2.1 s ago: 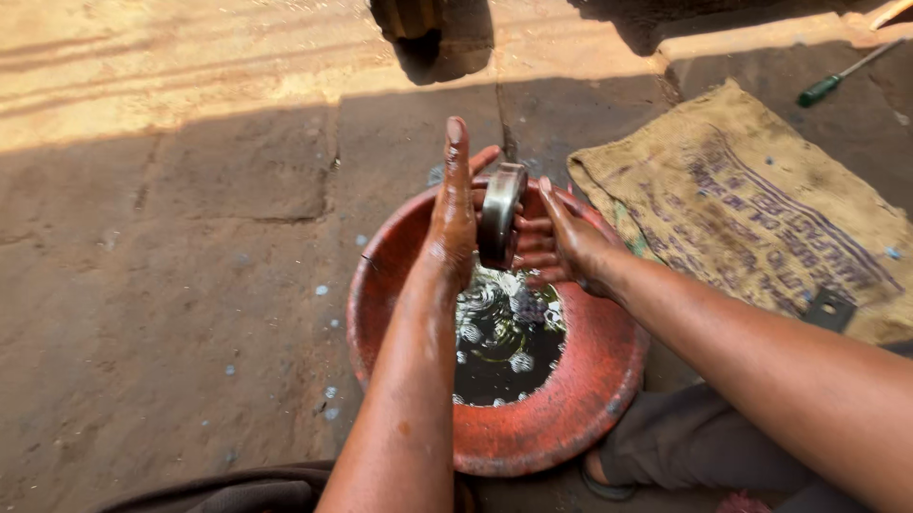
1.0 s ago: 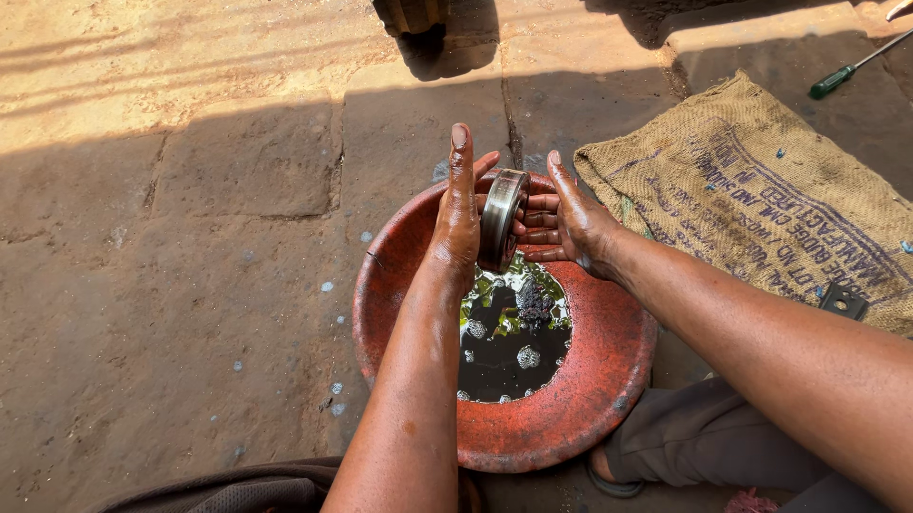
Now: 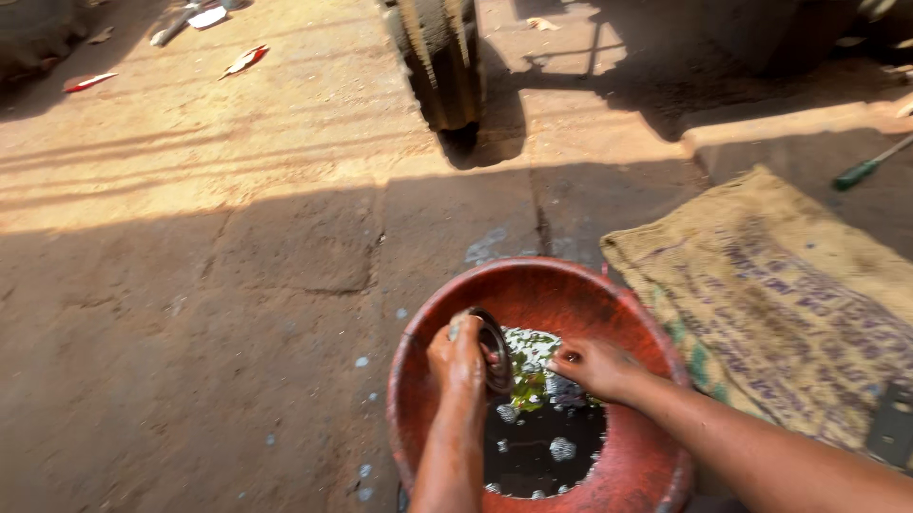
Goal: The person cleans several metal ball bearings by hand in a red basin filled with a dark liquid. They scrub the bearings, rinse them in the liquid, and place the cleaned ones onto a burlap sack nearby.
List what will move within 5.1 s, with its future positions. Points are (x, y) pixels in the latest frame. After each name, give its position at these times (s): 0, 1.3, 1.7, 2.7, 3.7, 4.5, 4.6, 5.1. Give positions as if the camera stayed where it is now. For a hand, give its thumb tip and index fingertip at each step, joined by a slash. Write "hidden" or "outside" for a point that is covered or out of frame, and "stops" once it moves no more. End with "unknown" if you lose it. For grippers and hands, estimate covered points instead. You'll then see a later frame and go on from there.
large steel ball bearing: (489, 351) (481, 374) (499, 384) (496, 342) (466, 337) (468, 353) (468, 351) (487, 341)
dark purple scrubbing rag: (566, 389) (559, 402) (499, 368) (510, 360) hidden hidden hidden (571, 389)
left hand: (474, 318)/(480, 327) (443, 332)/(472, 351) (481, 350)/(512, 364) (461, 317)/(509, 331) (433, 301)/(470, 329) (434, 316)/(468, 340) (437, 317)/(472, 340) (464, 302)/(488, 324)
right hand: (554, 363)/(567, 360) (553, 352)/(537, 374) (468, 374)/(482, 385) (515, 315)/(500, 338) (537, 290)/(542, 331) (548, 301)/(550, 344) (549, 301)/(553, 345) (558, 331)/(560, 354)

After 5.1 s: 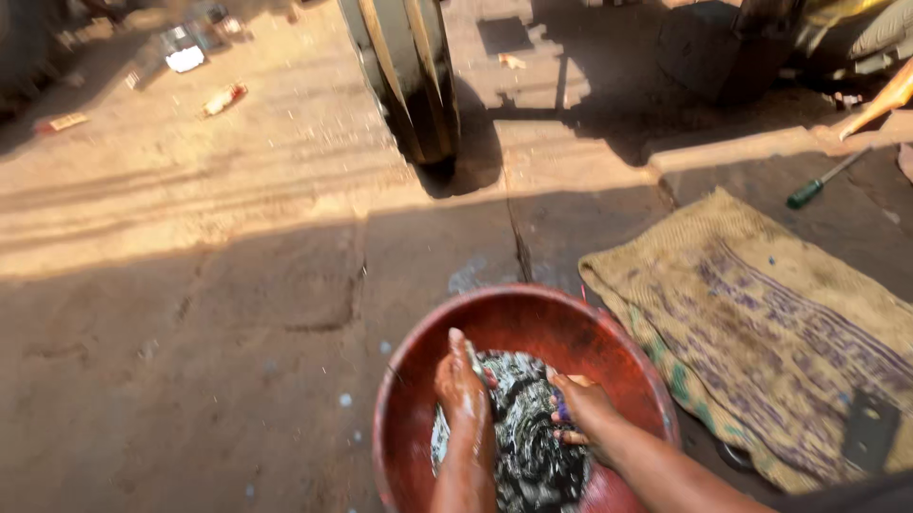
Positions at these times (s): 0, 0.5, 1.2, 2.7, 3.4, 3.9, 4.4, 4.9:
large steel ball bearing: (476, 368) (502, 340) (493, 343) (487, 345) (512, 311) (487, 345) (505, 350) (501, 355)
dark purple scrubbing rag: (561, 410) (499, 314) (516, 318) (506, 379) (494, 344) (484, 318) (505, 315) (484, 316)
left hand: (454, 330)/(477, 351) (467, 308)/(509, 323) (445, 314)/(479, 323) (447, 326)/(472, 334) (485, 301)/(519, 314) (453, 313)/(492, 307) (465, 316)/(506, 313) (459, 324)/(498, 322)
right hand: (545, 355)/(548, 378) (519, 312)/(508, 289) (524, 330)/(527, 307) (505, 377)/(511, 373) (506, 332)/(531, 308) (493, 312)/(497, 297) (518, 314)/(520, 301) (496, 310)/(502, 302)

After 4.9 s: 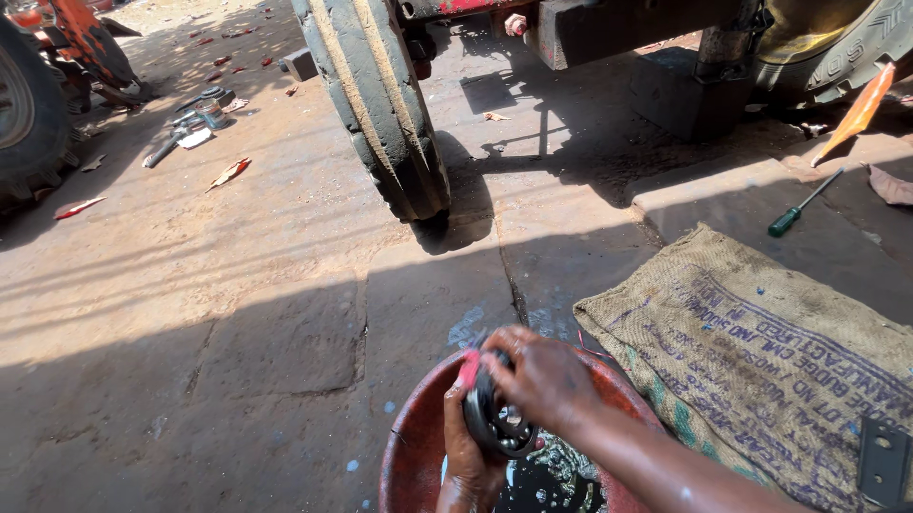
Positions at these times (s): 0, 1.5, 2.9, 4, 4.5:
large steel ball bearing: (499, 409) (471, 416) (634, 298) (690, 323) (690, 323)
dark purple scrubbing rag: (482, 365) (528, 487) stops
left hand: (452, 384)/(492, 377) (421, 398)/(454, 385) (461, 388)/(460, 408) (471, 440)/(462, 435) (507, 490)/(490, 478)
right hand: (486, 368)/(493, 357) (539, 453)/(531, 435) (625, 305)/(630, 293) outside outside

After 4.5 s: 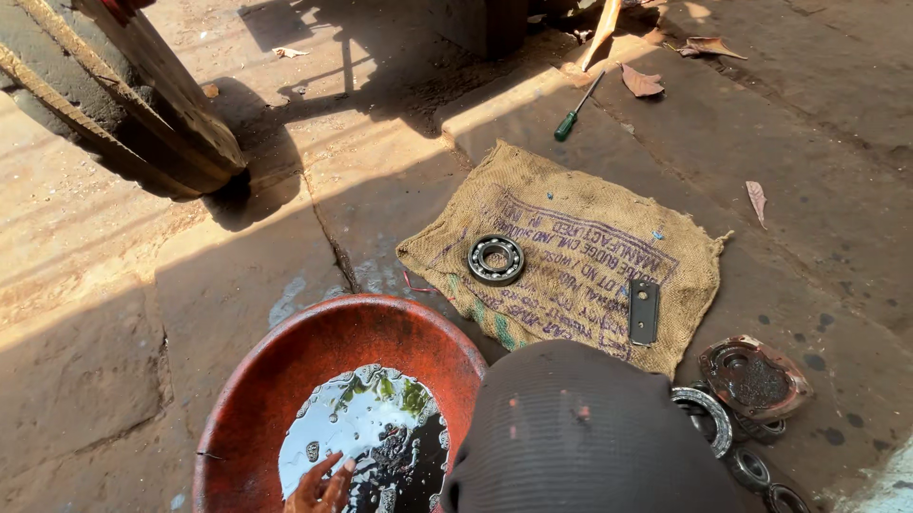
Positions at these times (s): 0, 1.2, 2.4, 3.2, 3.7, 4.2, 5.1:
small steel bearing: (750, 467) (750, 467) (563, 324) (262, 402) (275, 420) (295, 429) (260, 458)
dark purple scrubbing rag: (392, 453) (392, 453) (392, 453) (392, 453) (378, 422) (363, 388) hidden
green-handled screwdriver: hidden hidden hidden hidden hidden (363, 477) (340, 392)
left hand: (349, 462)/(334, 454) (346, 451)/(337, 447) (336, 447)/(326, 440) (282, 380)/(298, 397) (273, 402)/(301, 411) (298, 417)/(315, 416) (249, 432)/(279, 427)
right hand: (697, 450)/(710, 456) (770, 459)/(775, 478) (561, 327)/(582, 333) (320, 335)/(335, 339) (399, 455)/(366, 435) (340, 399)/(342, 380) (376, 384)/(382, 370)

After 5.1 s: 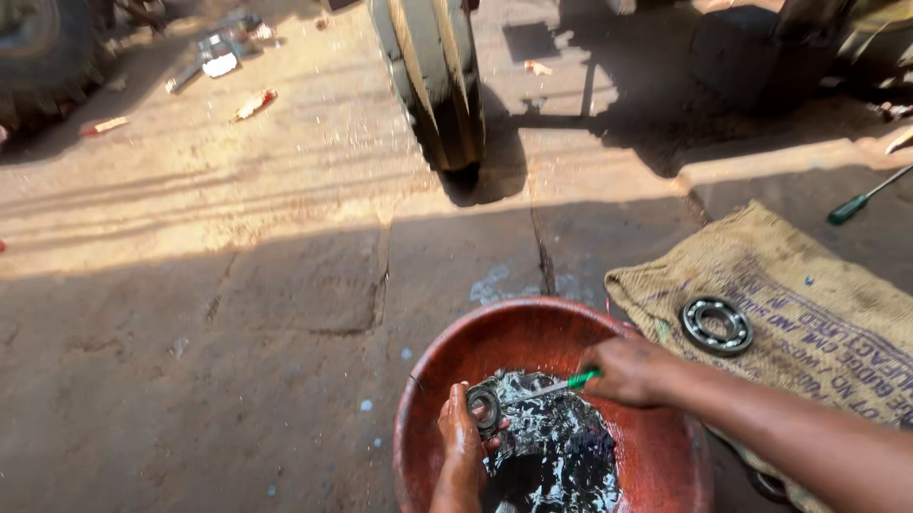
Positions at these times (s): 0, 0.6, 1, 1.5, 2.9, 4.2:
small steel bearing: (482, 410) (479, 374) (507, 363) (505, 333) (511, 377) (492, 370)
green-handled screwdriver: (564, 385) (576, 373) (573, 359) (556, 331) (630, 369) (630, 382)
left hand: (461, 383)/(479, 389) (445, 342)/(486, 352) (488, 330)/(509, 339) (479, 308)/(503, 324) (494, 342)/(522, 368) (471, 340)/(502, 360)
right hand: (589, 392)/(591, 381) (584, 386)/(584, 363) (574, 370)/(563, 348) (555, 340)/(538, 317) (548, 382)/(532, 369) (556, 389)/(540, 373)

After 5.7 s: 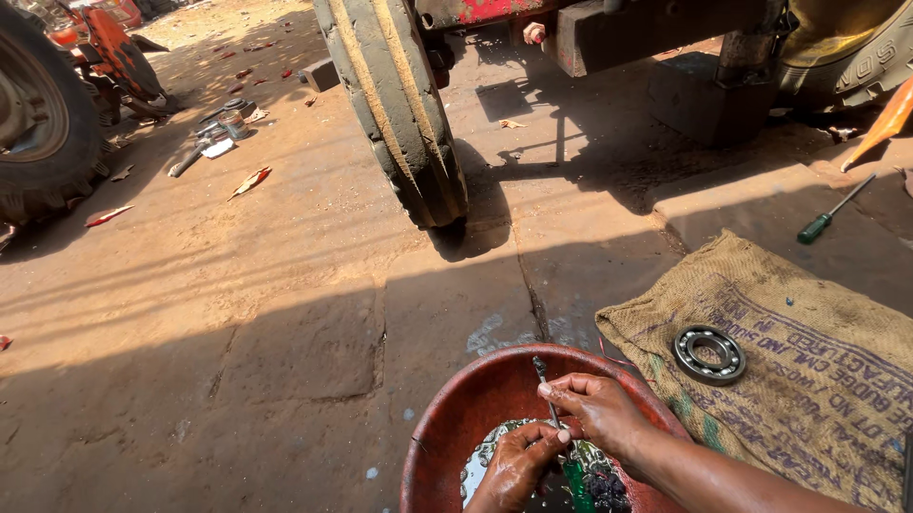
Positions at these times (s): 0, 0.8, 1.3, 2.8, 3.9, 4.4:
small steel bearing: hidden hidden hidden (493, 420) (480, 417) (478, 409)
green-handled screwdriver: (562, 439) (529, 434) (480, 411) (540, 377) (526, 410) (560, 388)
left hand: (563, 430)/(561, 448) (533, 415)/(535, 427) (493, 426)/(493, 433) (479, 391)/(497, 393) (459, 380)/(493, 393) (460, 377)/(492, 392)
right hand: (544, 385)/(544, 392) (543, 324)/(540, 332) (541, 305)/(548, 321) (526, 366)/(523, 370) (515, 419)/(509, 413) (523, 410)/(508, 401)

